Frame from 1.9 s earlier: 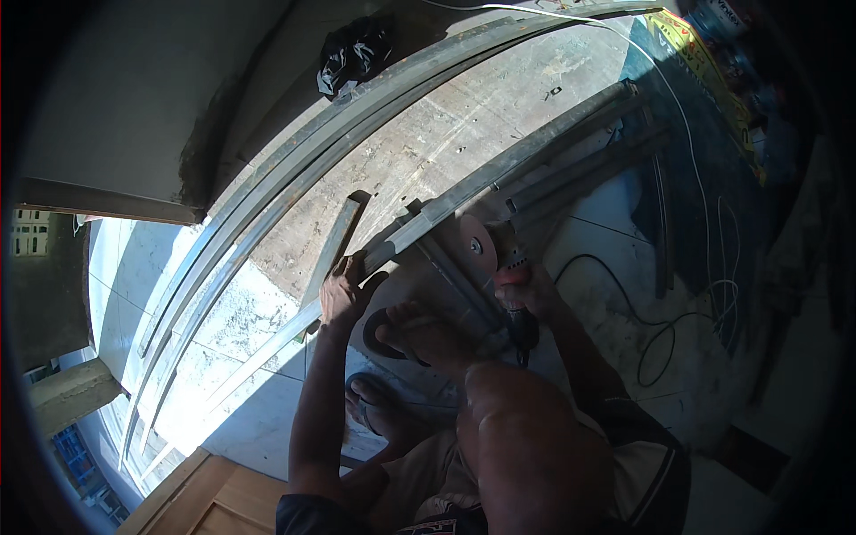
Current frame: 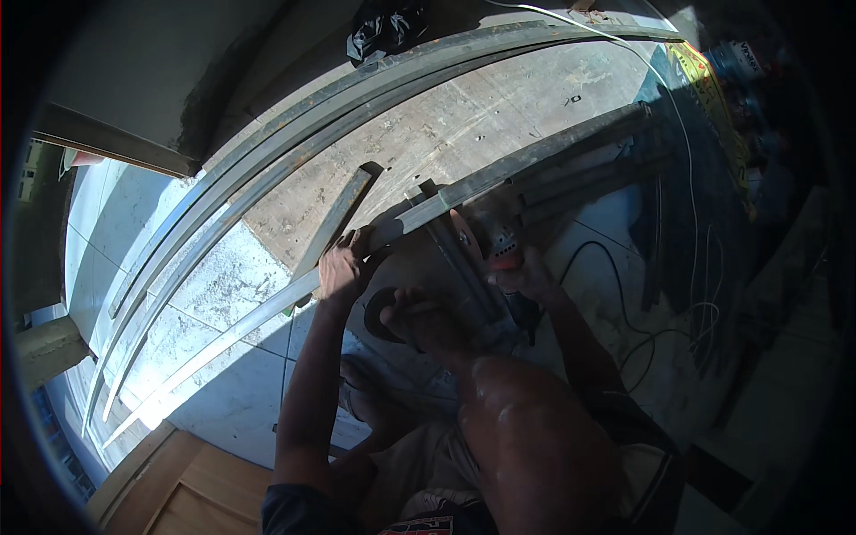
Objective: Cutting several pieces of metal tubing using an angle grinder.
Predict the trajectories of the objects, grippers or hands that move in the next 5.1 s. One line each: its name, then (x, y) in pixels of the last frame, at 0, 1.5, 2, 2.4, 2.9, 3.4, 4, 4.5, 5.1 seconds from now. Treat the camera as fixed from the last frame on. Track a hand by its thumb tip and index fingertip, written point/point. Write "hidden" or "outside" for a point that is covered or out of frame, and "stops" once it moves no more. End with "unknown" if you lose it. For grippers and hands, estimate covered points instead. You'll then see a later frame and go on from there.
red angle grinder: (504, 259) (526, 258) (541, 241) (538, 244) (535, 238) (535, 230) stops
long square metal tube: (340, 262) (349, 240) (364, 259) (366, 256) (368, 257) stops
short metal tube with green end: (542, 144) (518, 118) (511, 115) stops
left hand: (383, 252)/(369, 229) (398, 231)/(367, 234) (376, 237)/(370, 244) (392, 236)/(383, 243) (411, 245)/(390, 244) (414, 251)/(389, 246) stops
right hand: (491, 279)/(493, 261) (513, 277)/(517, 257) (530, 255)/(530, 235) (526, 257)/(526, 238) (523, 252)/(524, 234) (524, 243)/(524, 222) stops

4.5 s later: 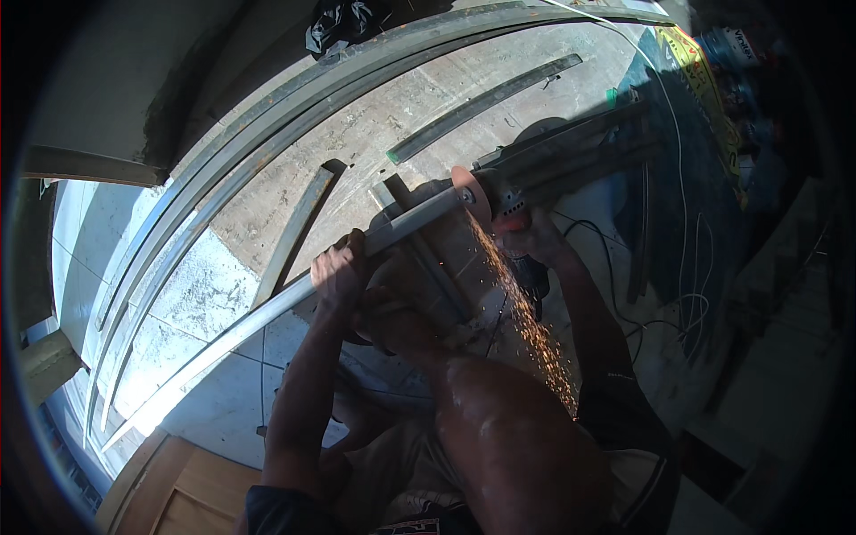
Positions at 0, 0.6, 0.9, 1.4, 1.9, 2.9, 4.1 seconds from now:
red angle grinder: (512, 222) (512, 222) (511, 223) (510, 224) (509, 224) (508, 231) (541, 201)
long square metal tube: (340, 262) (339, 262) (340, 263) (339, 262) (339, 261) (337, 265) (333, 287)
left hand: (385, 254)/(357, 241) (385, 255)/(358, 243) (385, 255)/(357, 242) (385, 254)/(356, 247) (380, 253)/(353, 246) (384, 256)/(354, 247) (377, 283)/(355, 274)
right hand: (500, 241)/(501, 215) (499, 241)/(499, 217) (499, 242)/(499, 219) (495, 245)/(495, 221) (495, 247)/(493, 227) (496, 251)/(497, 226) (547, 234)/(526, 205)

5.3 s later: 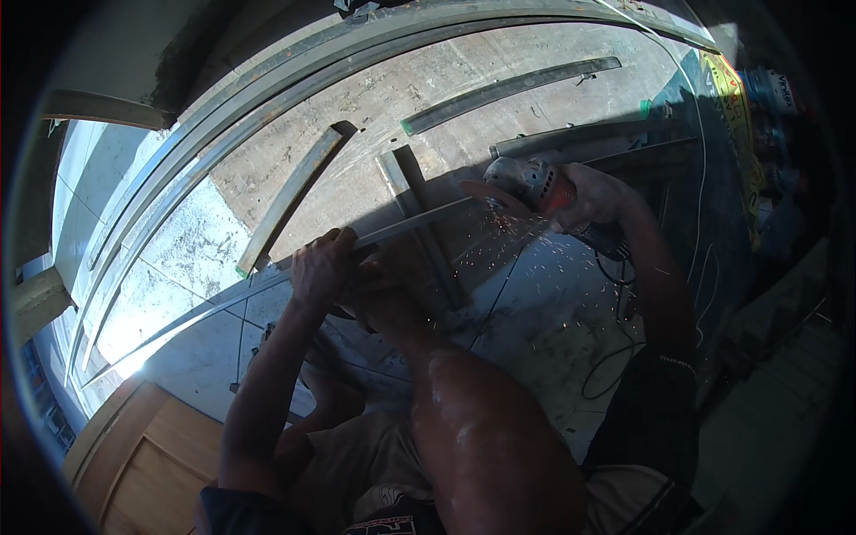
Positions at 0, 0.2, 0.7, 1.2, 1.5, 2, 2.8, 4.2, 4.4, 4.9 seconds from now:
red angle grinder: (555, 194) (554, 194) (554, 194) (553, 195) (552, 194) (543, 196) (551, 191) (536, 252) (533, 250) (533, 245)
right hand: (558, 234)/(540, 192) (556, 232)/(537, 189) (556, 231)/(541, 191) (555, 230)/(541, 192) (555, 233)/(537, 194) (547, 237)/(529, 196) (555, 230)/(536, 192) (525, 277)/(525, 251) (521, 275)/(522, 251) (517, 269)/(519, 244)

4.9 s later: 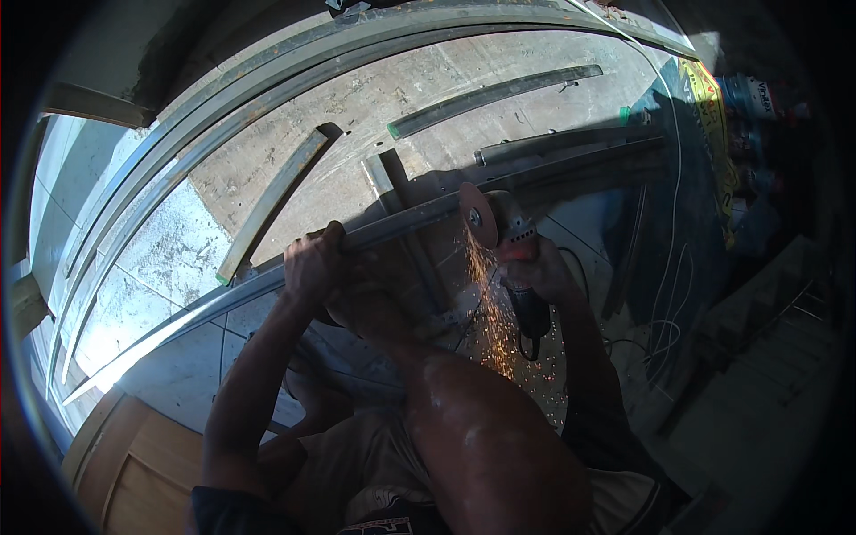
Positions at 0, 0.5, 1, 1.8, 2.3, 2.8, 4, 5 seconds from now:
red angle grinder: (518, 249) (518, 247) (518, 243) (517, 238) (512, 233) (544, 230) stops
long square metal tube: (313, 255) (315, 255) (315, 255) (316, 257) (317, 256) (310, 256) (408, 195) (409, 196)
left hand: (358, 254)/(335, 242) (359, 254)/(337, 241) (357, 256)/(338, 242) (355, 252)/(337, 240) (362, 254)/(337, 240) (345, 252)/(332, 237) (463, 183)/(450, 170) (459, 184)/(446, 179)
right hand: (502, 272)/(504, 248) (502, 268)/(504, 246) (500, 267)/(501, 244) (498, 261)/(500, 238) (497, 254)/(497, 230) (531, 249)/(531, 226) (529, 227)/(533, 219) (525, 225)/(531, 220)

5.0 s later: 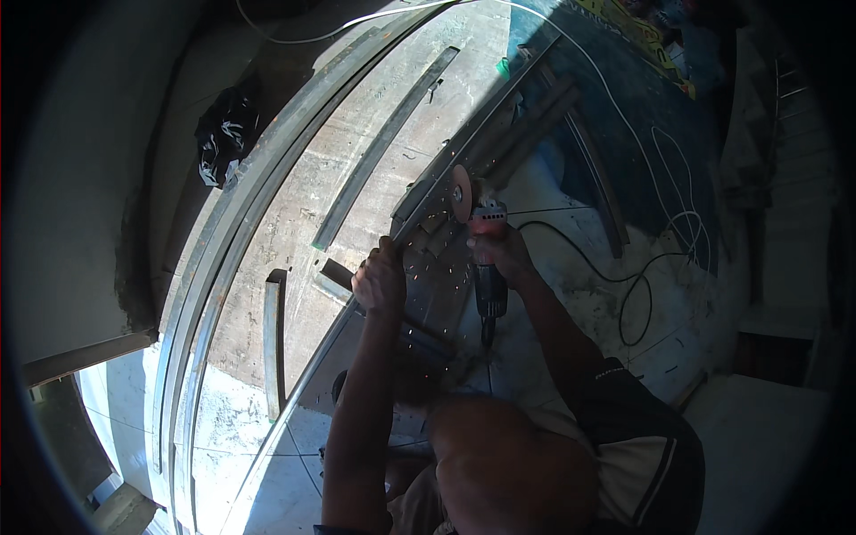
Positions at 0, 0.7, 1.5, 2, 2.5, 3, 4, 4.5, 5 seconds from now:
red angle grinder: (487, 231) (495, 216) (495, 212) (490, 214) (496, 242) (499, 245) (492, 259) stops
long square metal tube: (365, 285) (367, 288) (365, 285) (360, 290) (319, 303) (296, 346) (278, 305) (311, 348) (296, 319)
left hand: (397, 248)/(385, 251) (401, 250)/(389, 253) (406, 247)/(388, 244) (401, 245)/(383, 245) (375, 250)/(355, 248) (297, 382)/(278, 386) (300, 283)/(285, 277) (350, 324)/(329, 323) (320, 312)/(305, 316)
right hand: (471, 243)/(477, 233) (481, 230)/(481, 218) (481, 227)/(484, 214) (476, 228)/(481, 217) (486, 254)/(483, 246) (493, 257)/(483, 243) (491, 272)/(475, 258) (508, 265)/(486, 247) (497, 273)/(477, 255)

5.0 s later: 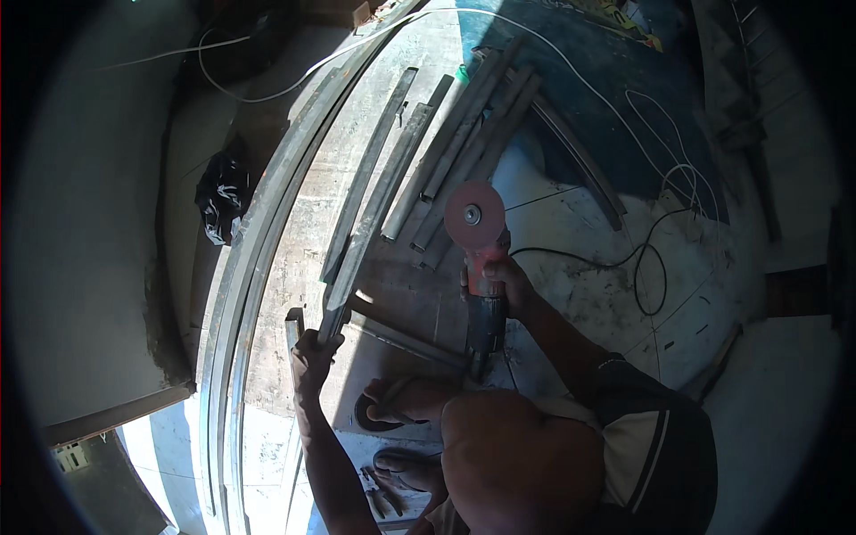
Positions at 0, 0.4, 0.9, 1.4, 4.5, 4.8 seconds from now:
red angle grinder: (486, 262) (482, 263) (474, 268) (478, 266) (296, 376) (301, 379)
long square metal tube: (318, 350) (321, 354) (326, 359) (335, 327) (340, 344) (340, 344)
left hand: (339, 340)/(327, 346) (332, 375)/(326, 382) (331, 361)/(319, 363) (361, 322)/(329, 313) (352, 395)/(344, 399) (353, 396)/(345, 398)
right hand: (489, 271)/(468, 259) (483, 273)/(466, 260) (476, 277)/(458, 264) (478, 271)/(459, 258) (548, 194)/(569, 175) (460, 232)/(468, 196)

